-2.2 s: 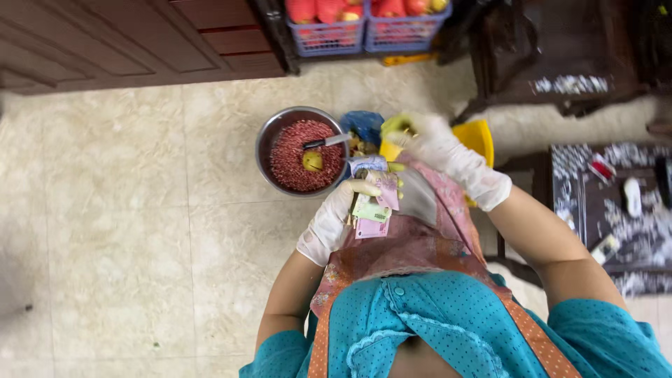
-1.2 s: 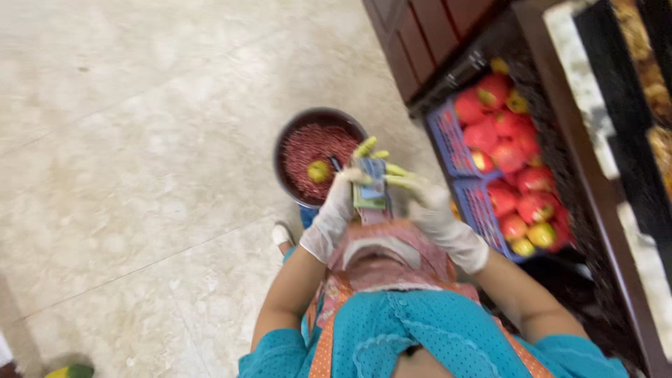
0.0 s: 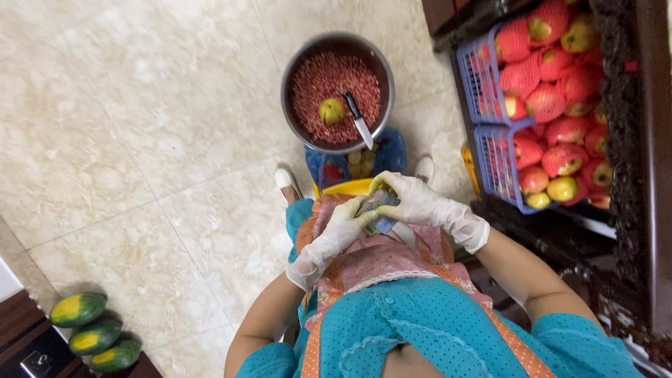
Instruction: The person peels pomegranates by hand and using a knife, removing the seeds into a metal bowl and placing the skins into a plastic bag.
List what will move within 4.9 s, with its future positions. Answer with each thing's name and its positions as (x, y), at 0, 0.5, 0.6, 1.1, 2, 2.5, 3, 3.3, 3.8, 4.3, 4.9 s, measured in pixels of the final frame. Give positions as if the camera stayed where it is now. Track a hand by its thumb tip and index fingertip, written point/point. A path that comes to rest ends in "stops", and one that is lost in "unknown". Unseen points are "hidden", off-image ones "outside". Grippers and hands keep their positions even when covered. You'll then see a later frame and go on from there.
bundle of banknotes: (380, 209) (398, 227) (400, 244) hidden hidden hidden hidden hidden hidden hidden hidden
blue plastic bag of peels: (357, 163) (357, 163) (357, 163) (357, 163) (369, 215) (367, 216) (365, 217) (364, 220) (364, 220) (360, 232) (370, 214)
left hand: (377, 215)/(377, 202) (396, 235)/(399, 220) (397, 249)/(395, 242) (375, 206)/(372, 201) (357, 213)/(363, 210) (340, 214)/(345, 207) (340, 214)/(344, 206) (336, 208)/(339, 202) (368, 226)/(368, 210) (341, 217)/(341, 215) (377, 205)/(374, 197)
right hand: (380, 212)/(376, 186) (405, 240)/(395, 227) (402, 230)/(393, 218) (392, 200)/(394, 198) (399, 180)/(398, 173) (399, 172)/(398, 170) (380, 179)/(381, 176) (381, 229)/(377, 214) (385, 214)/(390, 213) (399, 220)/(398, 221) (390, 222)/(390, 220)

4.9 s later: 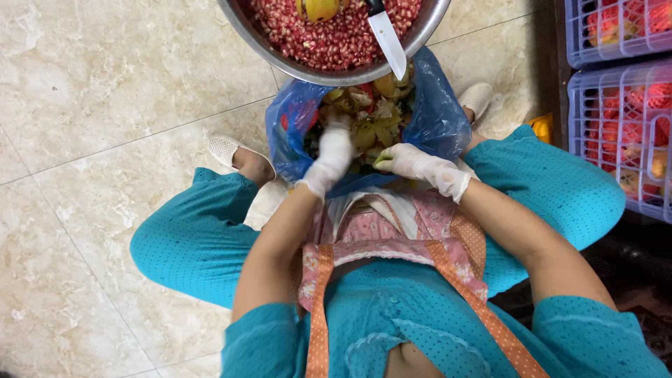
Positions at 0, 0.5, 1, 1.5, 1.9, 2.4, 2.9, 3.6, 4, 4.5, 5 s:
blue plastic bag of peels: (368, 124) (370, 173) stops
black-handled knife: (378, 15) (378, 15) (378, 15) (378, 15) (378, 15) (355, 35) (386, 46) (354, 39) (411, 25) (411, 73) (407, 72)
yellow-green pomegranate: (321, 5) (321, 5) (321, 5) (321, 5) (321, 5) (311, 1) outside outside stops
pomegranate segment: hidden hidden hidden hidden hidden hidden hidden (319, 49) (322, 72) (323, 62) (322, 55)
left hand: (355, 136)/(350, 118) (350, 137)/(347, 130) (353, 140)/(357, 138) (357, 129)/(360, 128) (357, 132)/(355, 126) (329, 39)/outside outside (306, 50)/(300, 21) (320, 65)/(323, 59) (319, 59)/(328, 52) (318, 54)/(330, 45)
right hand: (378, 168)/(377, 166) (375, 142)/(374, 134) (362, 146)/(364, 134) (368, 135)/(368, 126) (381, 123)/(376, 118) (358, 68)/(377, 21) (390, 66)/(380, 53) (352, 60)/(359, 41) (376, 38)/(365, 29) (365, 69)/(360, 45) (362, 74)/(353, 57)

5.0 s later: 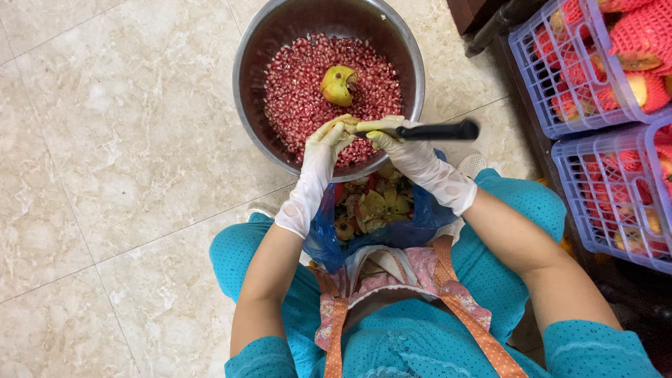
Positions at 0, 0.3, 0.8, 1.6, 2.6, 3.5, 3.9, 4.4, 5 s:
black-handled knife: (405, 132) (407, 130) (391, 151) (401, 134) (398, 130) (401, 132) (414, 114) (421, 112) (423, 97)
pomegranate segment: (342, 126) (343, 125) (344, 120) (343, 118) (339, 116) (342, 117) (347, 145) (375, 186) hidden
left hand: (339, 125)/(348, 118) (338, 123)/(348, 113) (347, 126)/(350, 108) (337, 124)/(342, 107) (335, 121)/(338, 102) (340, 128)/(342, 105) (343, 154)/(348, 127) (364, 177)/(364, 149) (325, 95)/(326, 75)
right hand: (369, 138)/(363, 126) (369, 137)/(357, 130) (361, 143)/(358, 128) (368, 134)/(365, 122) (367, 136)/(360, 127) (368, 134)/(364, 123) (381, 124)/(379, 122) (392, 116)/(389, 113) (395, 110)/(391, 98)

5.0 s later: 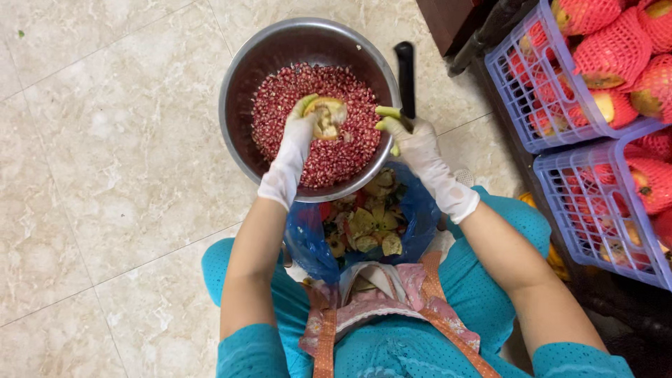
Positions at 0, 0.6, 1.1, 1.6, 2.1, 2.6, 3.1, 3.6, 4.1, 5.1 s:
black-handled knife: (407, 113) (377, 119) (376, 119) (371, 145) (371, 147) (370, 144) (375, 156) (376, 152) (382, 160) (334, 166)
yellow-green pomegranate: (326, 117) (346, 153) (349, 160) (337, 156) (338, 156) (337, 155) (341, 151) (336, 146) (313, 144) (322, 140)
left hand: (317, 115)/(318, 96) (335, 143)/(346, 140) (331, 140)/(345, 142) (320, 139)/(326, 141) (321, 139)/(326, 140) (322, 138)/(330, 138) (317, 137)/(332, 137) (313, 135)/(321, 126) (297, 141)/(305, 131) (316, 134)/(332, 127)
right hand: (383, 127)/(379, 115) (362, 128)/(358, 130) (360, 125)/(360, 128) (345, 151)/(339, 138) (348, 153)/(341, 141) (344, 152)/(338, 142) (358, 141)/(350, 128) (347, 152)/(339, 145) (348, 161)/(341, 154) (342, 165)/(336, 149)

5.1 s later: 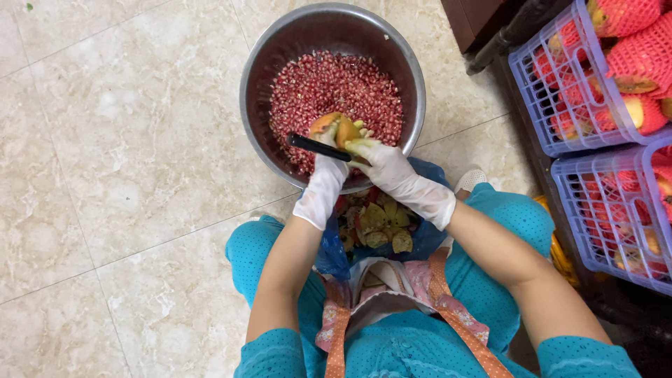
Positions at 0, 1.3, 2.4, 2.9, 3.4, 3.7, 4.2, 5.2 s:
black-handled knife: (348, 158) (368, 126) (400, 104) (412, 121) (397, 127) (375, 160) (462, 123) (444, 188)
yellow-green pomegranate: (336, 130) (339, 121) (346, 134) (344, 131) (342, 131) (346, 131) (329, 140) (364, 195)
left hand: (327, 124)/(343, 119) (340, 119)/(349, 110) (338, 122)/(335, 116) (334, 121)/(325, 117) (335, 126)/(322, 116) (340, 125)/(327, 118) (331, 138)/(335, 131) (400, 234)/(400, 229)
right hand: (356, 157)/(351, 140) (353, 145)/(370, 110) (386, 118)/(380, 124) (380, 122)/(376, 117) (367, 135)/(364, 128) (367, 144)/(361, 126) (425, 127)/(411, 127) (433, 199)/(453, 172)

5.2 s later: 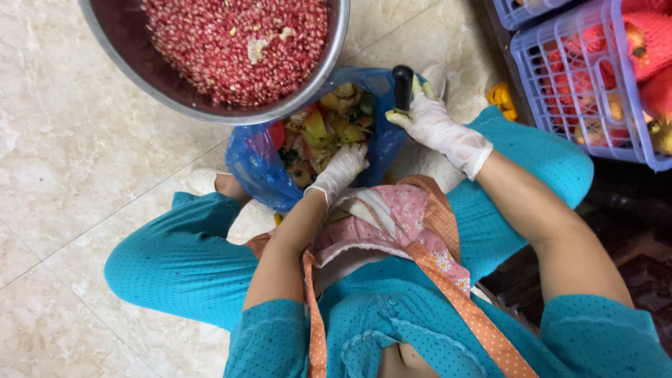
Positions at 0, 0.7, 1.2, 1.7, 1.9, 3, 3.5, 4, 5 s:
black-handled knife: (402, 105) (385, 76) (349, 22) (342, 22) (346, 21) (353, 24) (353, 29) stops
left hand: (362, 165)/(362, 159) (272, 51)/(261, 42) (252, 37)/(254, 27) (279, 24)/(279, 15) (275, 24)/(276, 23) outside (242, 48)/(238, 46) (226, 6)/outside (238, 25)/(245, 16)
right hand: (390, 120)/(411, 83) (368, 43)/(348, 13) (330, 3)/outside (321, 6)/outside (326, 3)/outside (334, 6)/outside (334, 9)/outside (332, 10)/outside (330, 11)/outside

